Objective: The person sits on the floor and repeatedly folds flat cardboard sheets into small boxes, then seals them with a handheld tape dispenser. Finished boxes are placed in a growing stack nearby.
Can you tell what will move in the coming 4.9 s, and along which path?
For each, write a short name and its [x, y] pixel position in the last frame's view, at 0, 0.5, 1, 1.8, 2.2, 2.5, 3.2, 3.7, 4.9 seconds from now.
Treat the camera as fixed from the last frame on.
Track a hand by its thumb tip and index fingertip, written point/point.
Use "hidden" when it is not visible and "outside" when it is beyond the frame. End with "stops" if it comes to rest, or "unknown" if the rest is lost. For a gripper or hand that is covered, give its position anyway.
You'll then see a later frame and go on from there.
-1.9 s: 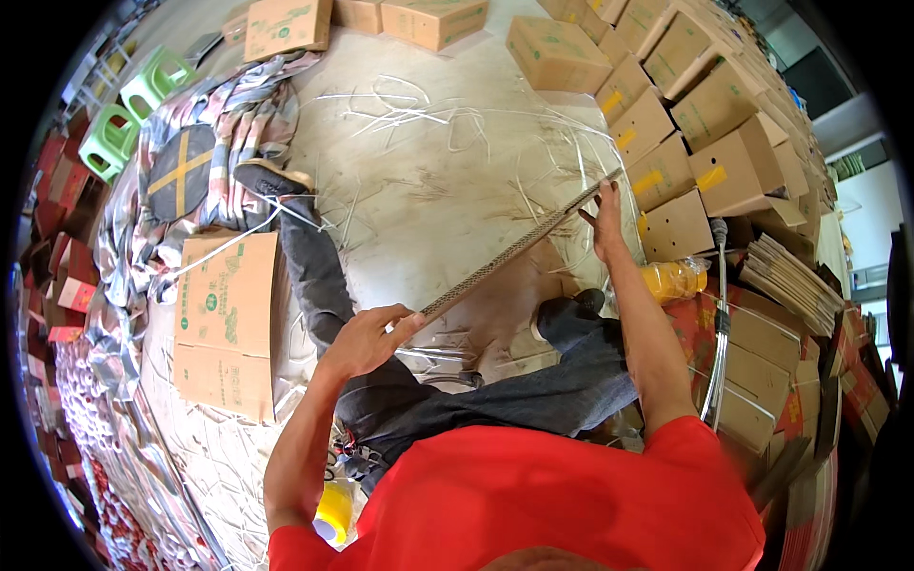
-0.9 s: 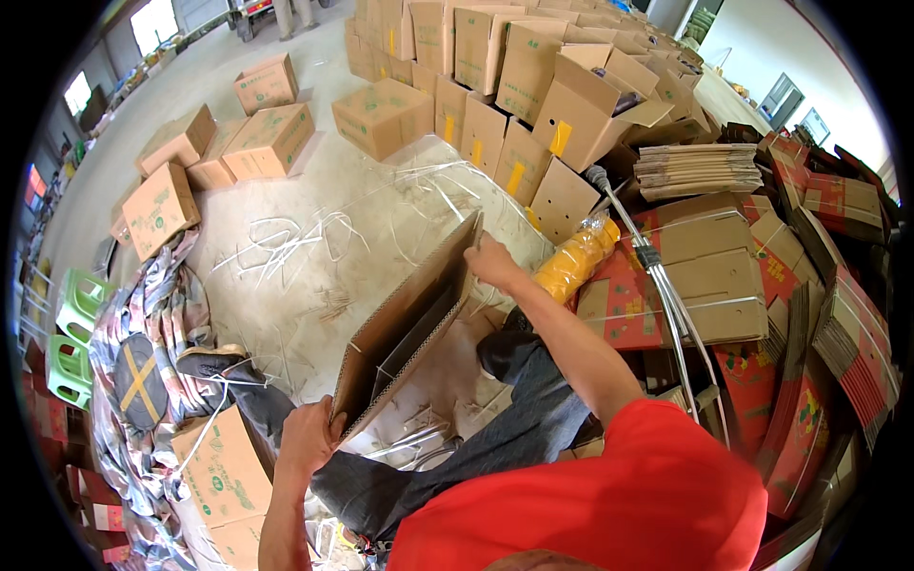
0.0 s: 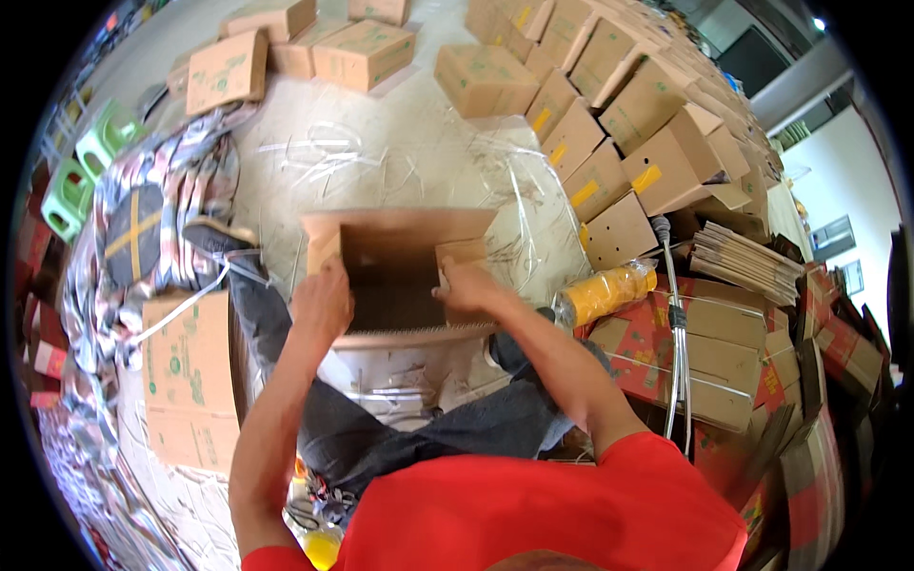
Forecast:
brown cardboard box with green print: [397, 278] [400, 277] [401, 276] [382, 296] [382, 298] [389, 308] [384, 308] [387, 317] [403, 302]
left hand: [344, 293]/[330, 275] [379, 319]/[347, 315] [369, 284]/[348, 266] [336, 301]/[287, 259] [425, 231]/[426, 211] [431, 287]/[449, 266] [421, 293]/[440, 272] [427, 306]/[440, 280] [300, 452]/[289, 455]
right hand: [434, 287]/[448, 266] [452, 258]/[446, 257] [471, 288]/[479, 267] [460, 295]/[467, 278] [456, 295]/[467, 273] [457, 296]/[467, 276] [461, 303]/[475, 277] [468, 289]/[459, 288] [482, 265]/[473, 268]

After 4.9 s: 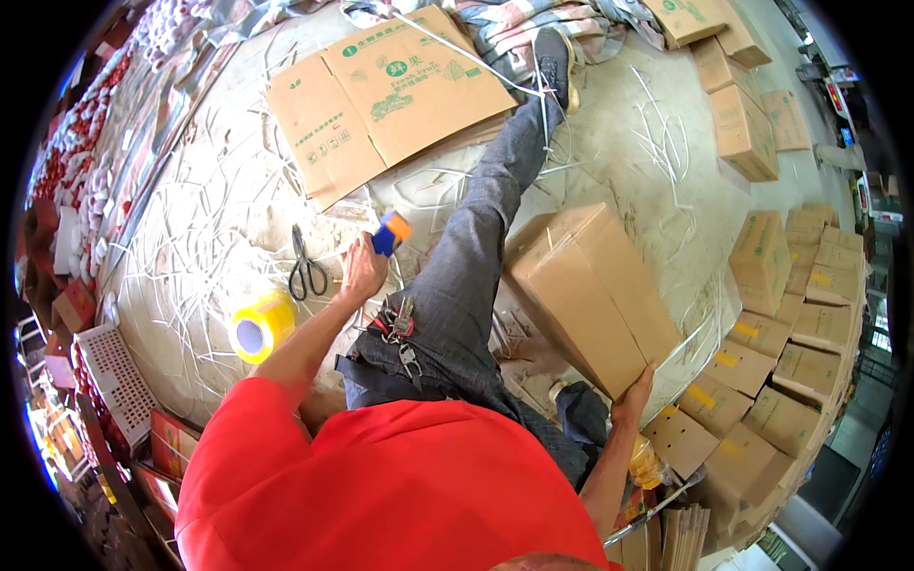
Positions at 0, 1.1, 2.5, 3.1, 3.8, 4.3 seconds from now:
brown cardboard box with green print: [588, 297] [608, 317] [632, 341] [632, 335] [633, 339] [580, 287]
blue and orange tape dispenser: [383, 238] [648, 334] [649, 353] [639, 348] [633, 340] [632, 350]
left hand: [386, 254]/[374, 240] [626, 343]/[656, 316] [625, 347]/[663, 356] [627, 347]/[657, 350] [624, 345]/[654, 348] [630, 353]/[652, 352]
right hand: [654, 363]/[641, 351] [663, 362]/[655, 359] [660, 377]/[646, 385] [624, 351]/[610, 357] [655, 339]/[654, 324] [612, 300]/[609, 295]

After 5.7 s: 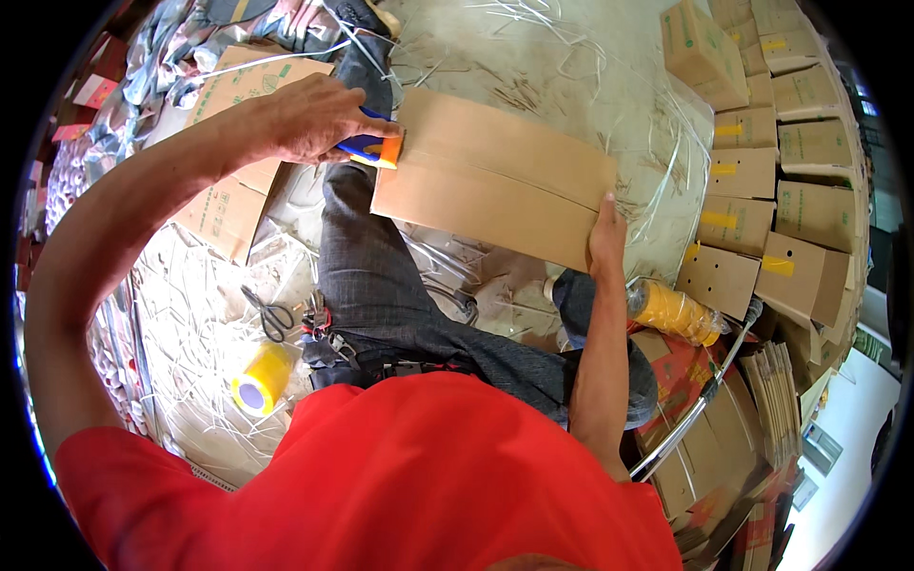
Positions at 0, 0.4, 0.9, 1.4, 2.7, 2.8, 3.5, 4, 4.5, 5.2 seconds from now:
brown cardboard box with green print: [494, 178] [525, 177] [584, 217] [584, 220] [594, 214] [597, 216] [599, 199] [591, 199] [576, 203] [586, 192]
blue and orange tape dispenser: [371, 143] [363, 148] [466, 147] [457, 155] [445, 118] [460, 120] [296, 114] [305, 261] [301, 271] [301, 271]
left hand: [349, 151]/[392, 132] [364, 170]/[408, 137] [467, 175]/[499, 154] [455, 174]/[488, 160] [468, 123]/[446, 106] [474, 123]/[451, 104] [337, 142]/[303, 108] [329, 267]/[308, 242] [489, 167]/[470, 148] [513, 160]/[522, 148]
right hand: [611, 193]/[587, 199] [633, 197]/[610, 199] [679, 233]/[663, 239] [683, 235]/[666, 241] [684, 230]/[668, 234] [682, 228]/[665, 234] [691, 235]/[679, 235] [690, 244]/[677, 243] [689, 253]/[679, 256] [673, 267]/[667, 264]

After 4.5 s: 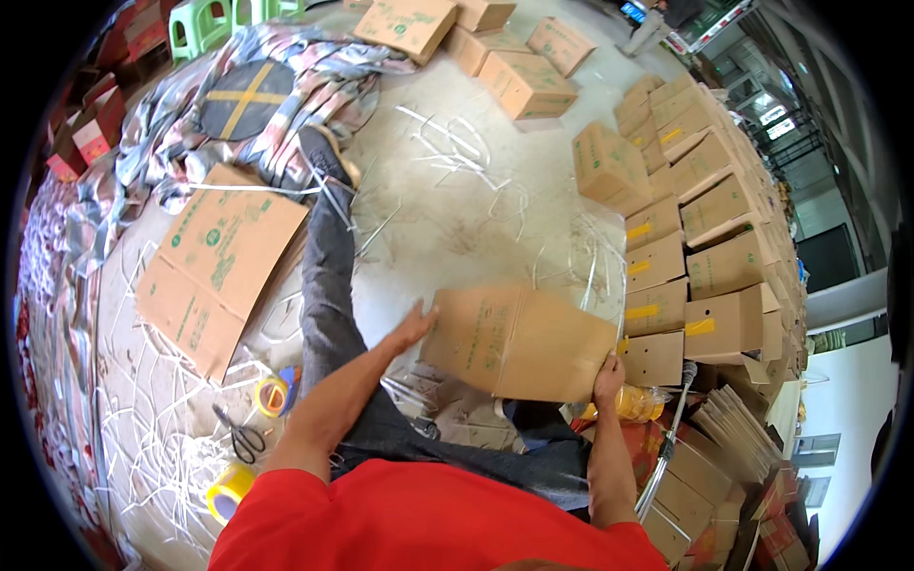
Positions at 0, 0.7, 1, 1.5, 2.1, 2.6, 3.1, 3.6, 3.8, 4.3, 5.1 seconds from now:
brown cardboard box with green print: [517, 343] [525, 333] [494, 346] [627, 38] [521, 36] [521, 36] [521, 36] hidden hidden hidden hidden
brown cardboard box with green print: [217, 267] [217, 267] [217, 267] [217, 267] [217, 267] [214, 261] [256, 218] [600, 298] [556, 337] [541, 374] [538, 376]
left hand: [448, 316]/[430, 300] [472, 308]/[477, 299] [521, 289]/[519, 273] [520, 135]/[495, 103] [247, 329]/[215, 312] [239, 354]/[224, 322] [257, 298]/[255, 271] [388, 338]/[415, 305] [432, 346]/[454, 325] [432, 370]/[427, 364] [439, 365]/[431, 349]
right hand: [617, 363]/[609, 368] [607, 379]/[601, 379] [621, 356]/[623, 353] [618, 359]/[622, 356] [564, 355]/[564, 347] [552, 345]/[551, 338] [534, 312]/[535, 301] [644, 306]/[644, 296] [666, 335]/[653, 323] [631, 359]/[620, 355] [603, 373]/[601, 368]

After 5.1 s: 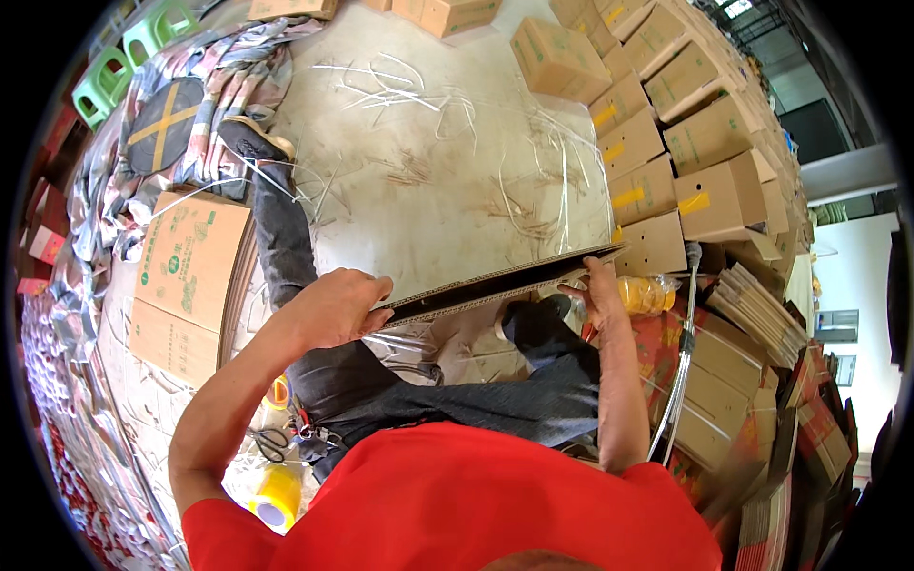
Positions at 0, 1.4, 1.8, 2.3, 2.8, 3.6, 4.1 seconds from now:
brown cardboard box with green print: [493, 288] [414, 207] [411, 204] [426, 201] stops
left hand: [385, 312]/[372, 298] [411, 264]/[385, 245] [411, 253]/[383, 234] [355, 175]/[360, 161] [356, 173]/[360, 165] [355, 172]/[360, 166] [335, 176]/[332, 163]
right hand: [587, 254]/[584, 248] [509, 201]/[496, 204] [552, 232]/[511, 239] [505, 254]/[503, 256] stops

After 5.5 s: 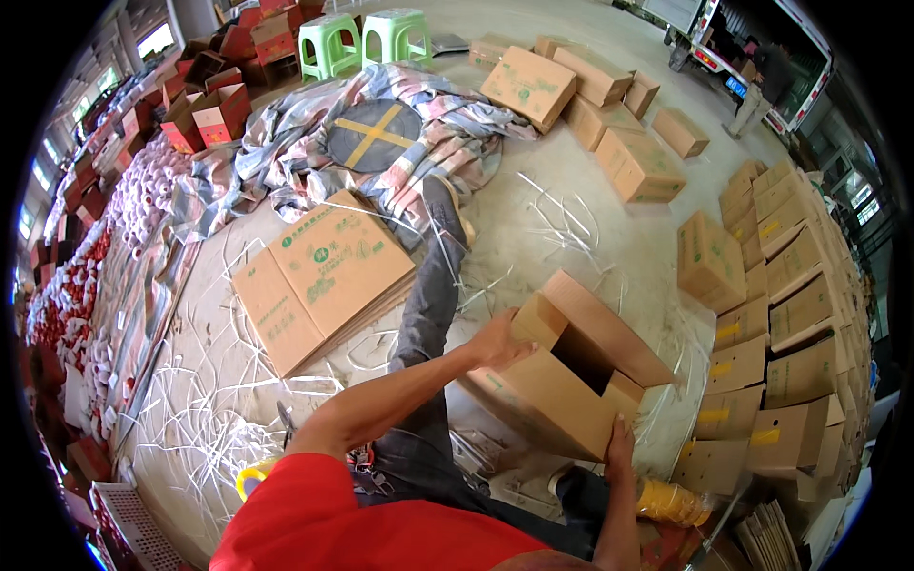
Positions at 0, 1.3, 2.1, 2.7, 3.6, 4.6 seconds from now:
brown cardboard box with green print: [568, 368] [532, 398] [544, 392] [539, 393] stops
blue and orange tape dispenser: [349, 416] [349, 416] [349, 416] [349, 416] [349, 416] [350, 364]
left hand: [531, 349]/[516, 309] [601, 389]/[623, 380] [579, 403]/[603, 399] [581, 406]/[604, 400] [511, 389]/[521, 364] [369, 380]/[348, 370]
right hand: [619, 413]/[615, 412] [587, 428]/[600, 418] [588, 434]/[609, 417] [630, 422]/[625, 424] [622, 416]/[612, 410] [617, 421]/[606, 417]

